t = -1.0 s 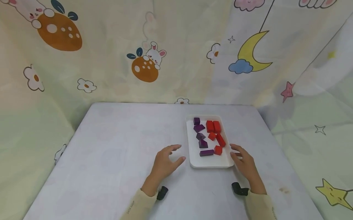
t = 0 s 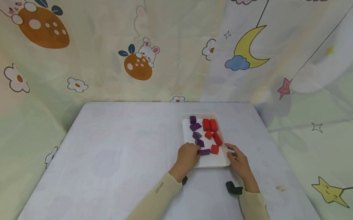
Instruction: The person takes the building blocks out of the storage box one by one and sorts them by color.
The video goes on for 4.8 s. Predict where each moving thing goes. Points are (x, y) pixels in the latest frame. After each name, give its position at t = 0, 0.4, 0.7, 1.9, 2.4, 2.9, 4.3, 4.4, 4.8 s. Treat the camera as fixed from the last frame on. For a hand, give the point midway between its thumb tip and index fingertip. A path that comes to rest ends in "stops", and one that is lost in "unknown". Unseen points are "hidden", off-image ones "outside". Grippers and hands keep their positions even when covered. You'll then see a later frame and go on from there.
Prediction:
purple rectangular bar block: (204, 152) (201, 147) (185, 133) (172, 127) stops
purple wedge block: (200, 143) (200, 143) (200, 143) (200, 143) (200, 143) (200, 143) (169, 125) (167, 123) (158, 126)
left hand: (201, 154) (198, 148) (184, 134) (169, 126) (180, 127) (198, 139) (171, 125) (166, 123) (156, 123)

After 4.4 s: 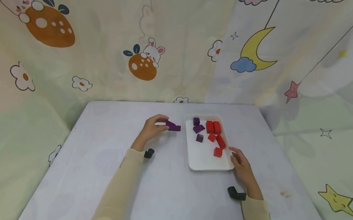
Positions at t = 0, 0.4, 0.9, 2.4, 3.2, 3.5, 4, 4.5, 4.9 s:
purple wedge block: (170, 124) (161, 126) (160, 130) stops
purple wedge block: (200, 138) (200, 138) (200, 138) (202, 141) (159, 122) (146, 122) (144, 130) stops
left hand: (169, 124) (160, 124) (163, 122) (204, 141) (159, 120) (145, 121) (144, 128) (149, 121) (178, 124)

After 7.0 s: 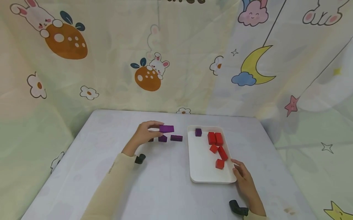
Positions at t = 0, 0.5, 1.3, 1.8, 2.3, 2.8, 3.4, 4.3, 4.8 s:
long purple tapered block: (167, 129) (137, 130) (136, 137) stops
purple cube block: (198, 132) (198, 132) (198, 132) (198, 132) (198, 132) (198, 131) (199, 131) (195, 127) (147, 127)
left hand: (164, 130) (133, 130) (133, 130) (169, 125) (198, 123) (201, 129) (200, 129) (197, 127) (147, 125)

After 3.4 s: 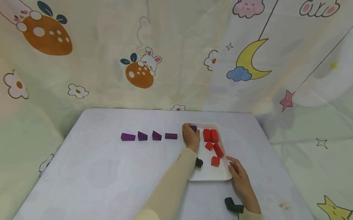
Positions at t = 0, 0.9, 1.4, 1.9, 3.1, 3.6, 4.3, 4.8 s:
purple cube block: (194, 129) (189, 126) (139, 127) (111, 132) (113, 136) stops
left hand: (195, 127) (191, 125) (140, 125) (111, 131) (162, 141) (194, 150) (221, 156) (220, 160)

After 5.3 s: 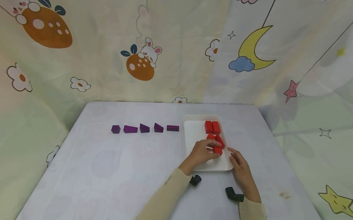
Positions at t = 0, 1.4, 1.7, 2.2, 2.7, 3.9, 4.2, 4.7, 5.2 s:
red cube block: (218, 151) (174, 140) stops
small red cube block: (211, 137) (211, 137) (211, 137) (211, 137) (210, 138) (202, 135) (185, 133) (164, 136) (161, 140)
left hand: (222, 151) (177, 139) (182, 132) (203, 123) (213, 137) (206, 136) (189, 134) (167, 138) (163, 141)

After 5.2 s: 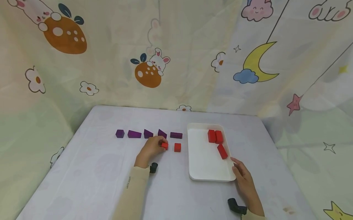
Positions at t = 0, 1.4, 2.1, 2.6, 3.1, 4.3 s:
red rectangular block: (212, 136) (212, 136) (212, 136) (209, 134) (170, 138) (149, 146)
left hand: (167, 147) (214, 130) (214, 135) (210, 134) (172, 139) (149, 144)

